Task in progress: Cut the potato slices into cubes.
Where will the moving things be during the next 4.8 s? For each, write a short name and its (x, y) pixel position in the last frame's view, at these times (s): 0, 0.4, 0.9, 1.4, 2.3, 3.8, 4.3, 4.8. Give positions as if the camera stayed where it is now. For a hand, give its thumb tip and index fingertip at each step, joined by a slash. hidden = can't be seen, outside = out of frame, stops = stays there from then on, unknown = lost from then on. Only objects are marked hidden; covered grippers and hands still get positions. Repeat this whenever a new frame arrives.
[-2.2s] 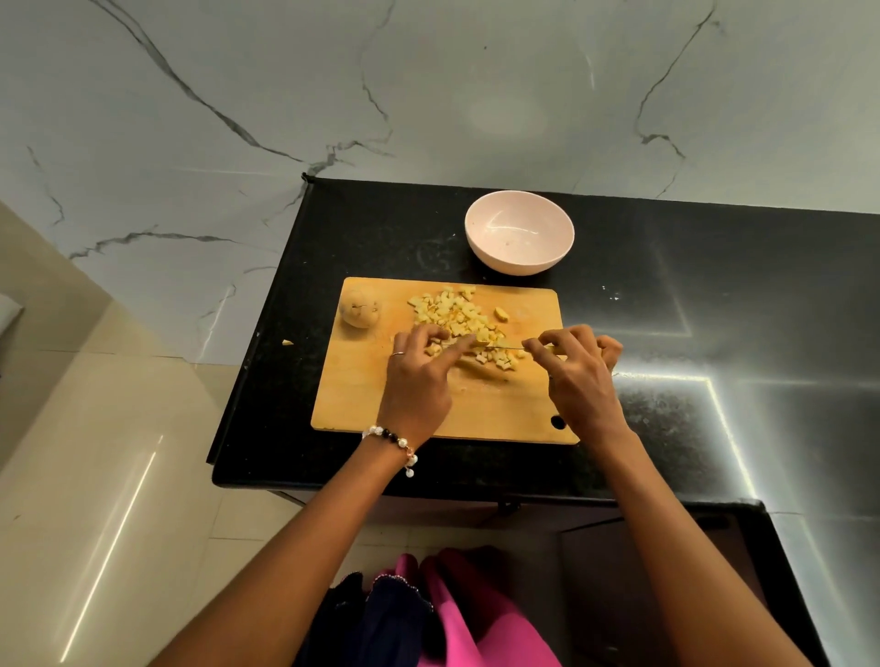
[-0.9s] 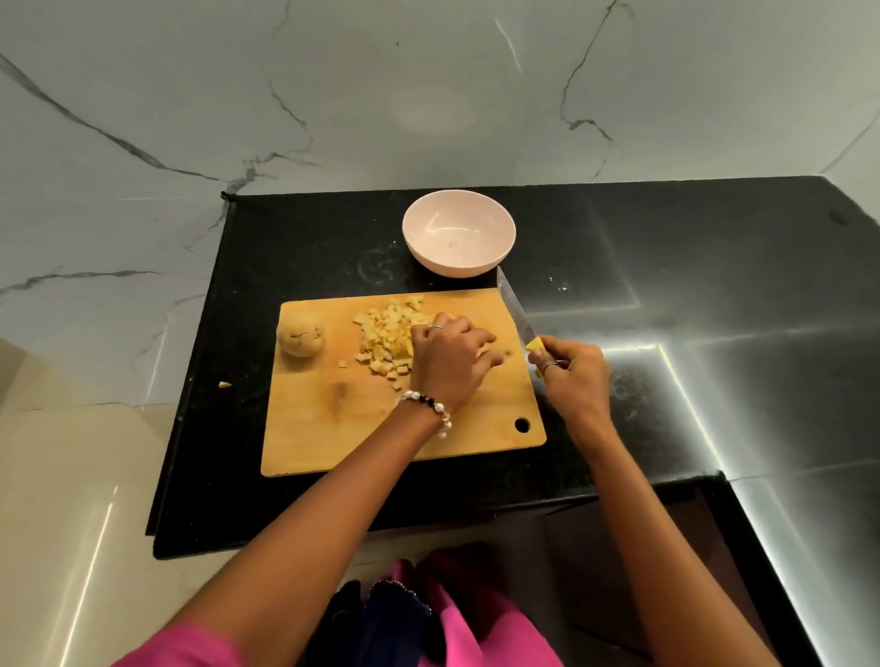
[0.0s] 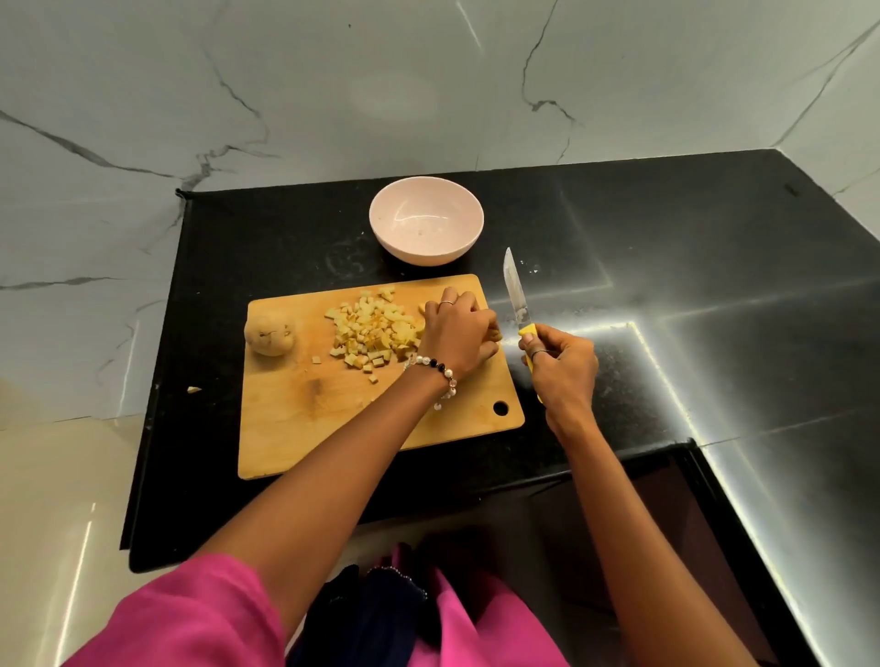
yellow-handled knife: (527, 326) (481, 383) (455, 444) (441, 437) (446, 445) (434, 440) (425, 430) (430, 449)
left hand: (497, 337)/(491, 322) (433, 392)/(414, 369) (420, 398)/(419, 374) (422, 399)/(419, 380) (422, 400)/(414, 379) (416, 398)/(408, 385) stops
right hand: (527, 331)/(519, 341) (477, 394)/(484, 376) (455, 460)/(458, 436) (447, 471)/(451, 429) (446, 465)/(449, 442) (441, 471)/(441, 437) (425, 473)/(438, 424) (433, 472)/(437, 444)

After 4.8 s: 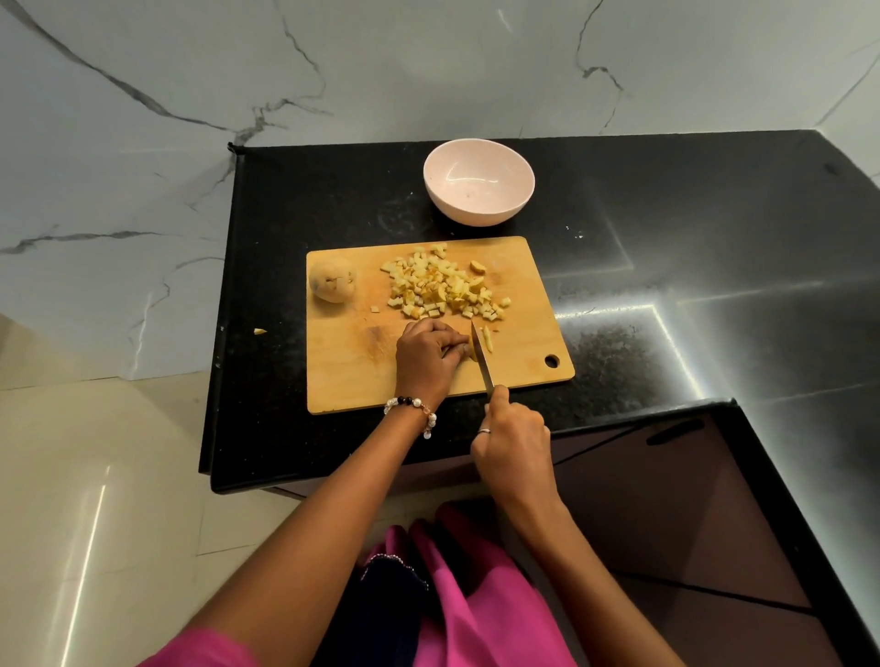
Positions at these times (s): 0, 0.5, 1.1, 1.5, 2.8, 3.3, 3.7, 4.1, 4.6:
yellow-handled knife: (491, 392) (476, 376) (494, 400) (535, 367) (520, 379) (508, 381) (494, 362) (504, 380) (502, 371)
left hand: (468, 349)/(462, 338) (469, 347)/(462, 338) (466, 346)/(462, 337) (497, 331)/(468, 323) (482, 335)/(473, 314) (482, 335)/(474, 319) (479, 334)/(474, 325) (480, 336)/(472, 322) (472, 338)/(466, 325)
right hand: (495, 412)/(496, 388) (479, 416)/(489, 380) (497, 426)/(498, 385) (536, 370)/(534, 357) (522, 387)/(521, 358) (512, 387)/(510, 356) (507, 415)/(506, 374) (520, 442)/(519, 395) (506, 381)/(504, 349)

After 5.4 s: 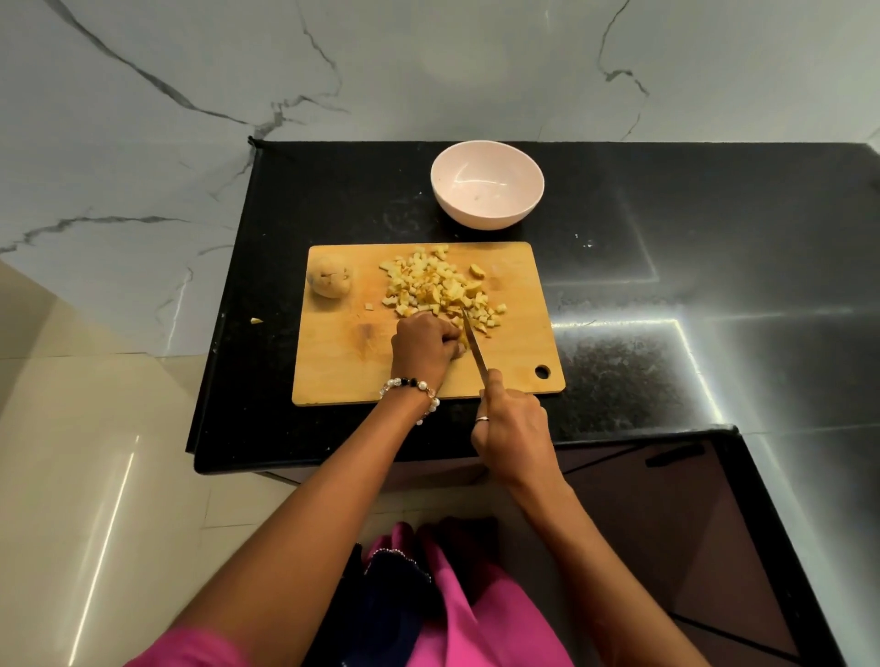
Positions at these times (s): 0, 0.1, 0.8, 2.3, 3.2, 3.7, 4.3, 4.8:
yellow-handled knife: (487, 378) (484, 382) (485, 389) (493, 371) (471, 376) (461, 371) (489, 384) (470, 378)
potato slices: (461, 341) (459, 341) (462, 340) (451, 339) (448, 334) (447, 326) (451, 341) hidden
left hand: (462, 344)/(458, 332) (460, 344)/(456, 332) (462, 345)/(456, 333) (437, 334)/(447, 322) (455, 341)/(447, 330) (456, 344)/(449, 337) (444, 335)/(440, 326) (365, 316)/(367, 299)
right hand: (489, 397)/(489, 361) (488, 396)/(489, 360) (495, 447)/(499, 402) (495, 378)/(493, 348) (469, 381)/(472, 370) (467, 391)/(463, 369) (486, 395)/(488, 376) (503, 406)/(478, 377)

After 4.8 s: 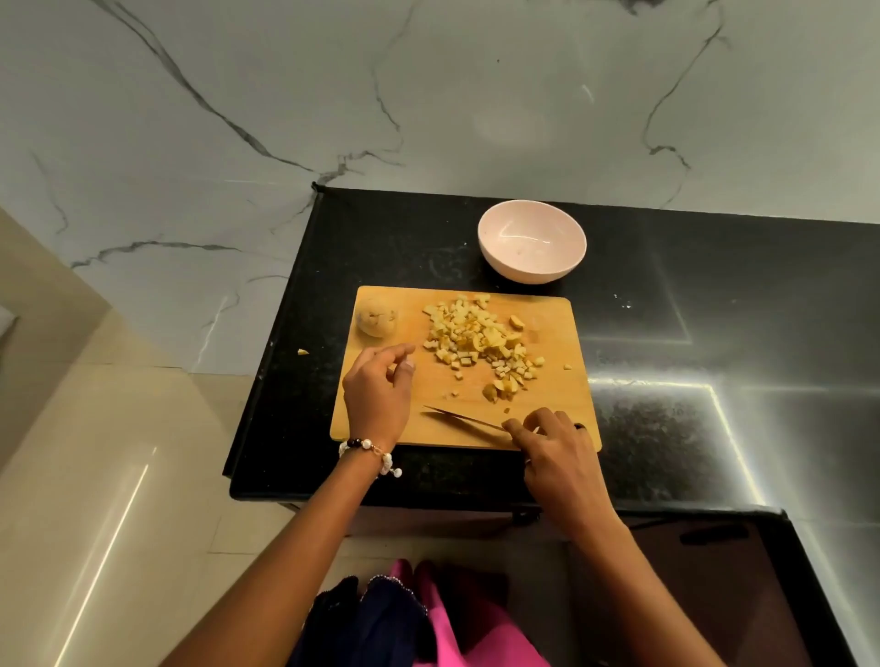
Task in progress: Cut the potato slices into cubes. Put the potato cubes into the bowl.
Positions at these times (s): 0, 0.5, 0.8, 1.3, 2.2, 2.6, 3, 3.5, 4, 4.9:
yellow-handled knife: (506, 429) (544, 379) (548, 394) (586, 396) (558, 355) (562, 365) stops
left hand: (408, 358)/(412, 342) (430, 367)/(435, 355) (433, 364)/(443, 353) (424, 357)/(435, 346) (449, 314)/(441, 294) (465, 303)/(454, 289) (452, 293)/(452, 278) (476, 303)/(477, 299) (464, 297)/(479, 295) (442, 293)/(484, 284)
right hand: (537, 462)/(513, 428) (570, 410)/(553, 385) (569, 415)/(554, 392) (593, 411)/(592, 414) (557, 358)/(569, 352) (487, 306)/(502, 283) (497, 308)/(477, 299) (495, 319)/(496, 305) (509, 305)/(487, 297) (531, 298)/(498, 288)

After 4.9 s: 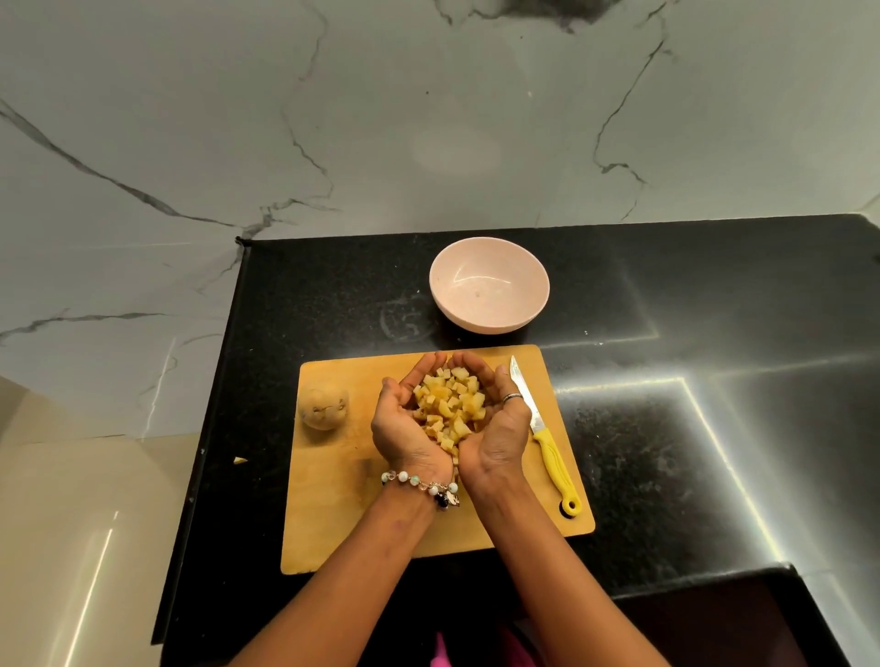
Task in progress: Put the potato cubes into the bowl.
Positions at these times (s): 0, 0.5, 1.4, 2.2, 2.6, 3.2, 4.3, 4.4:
pile of potato cubes: (448, 403) (489, 269) (488, 298) stops
small handful of potato cubes: hidden (440, 433) (440, 433) (440, 433) (434, 445) (419, 458) (457, 443) (463, 441)
left hand: (394, 379)/(441, 360) (436, 239)/(480, 225) (443, 206)/(467, 207) (451, 249)/(463, 248) (373, 357)/(396, 354) (385, 395)/(397, 374) (446, 410)/(445, 388) (449, 411)/(448, 385)
right hand: (497, 370)/(459, 362) (532, 238)/(510, 227) (472, 240)/(479, 225) (497, 244)/(474, 271) (433, 391)/(424, 371) (405, 504)/(427, 401) (464, 408)/(445, 391) (474, 407)/(450, 391)

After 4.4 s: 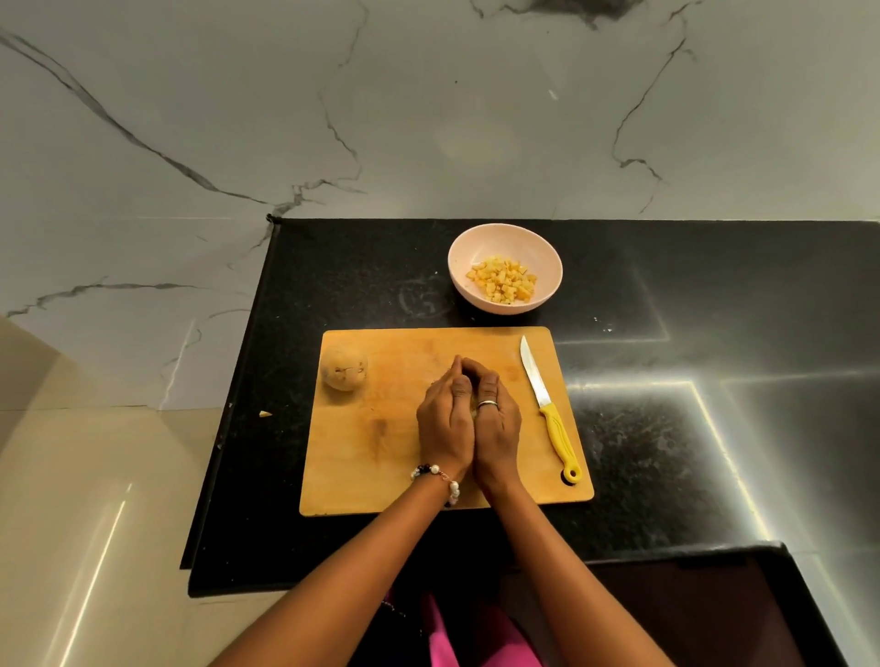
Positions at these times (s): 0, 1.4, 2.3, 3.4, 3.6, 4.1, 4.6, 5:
small handful of potato cubes: (473, 402) (515, 239) hidden hidden hidden hidden hidden hidden
few loose potato cubes: hidden (449, 423) (449, 423) (449, 423) (449, 423) (445, 438) (439, 420) (412, 409)
left hand: (461, 376)/(461, 355) (464, 211)/(501, 211) (484, 188)/(489, 204) (504, 256)/(504, 239) (459, 297)/(465, 288) (413, 387)/(434, 365) (404, 402)/(427, 380) (390, 403)/(413, 378)
right hand: (484, 374)/(463, 361) (559, 220)/(524, 213) (542, 203)/(525, 204) (566, 218)/(541, 221) (499, 304)/(489, 300) (453, 439)/(435, 408) (434, 437)/(435, 392) (432, 445)/(410, 406)

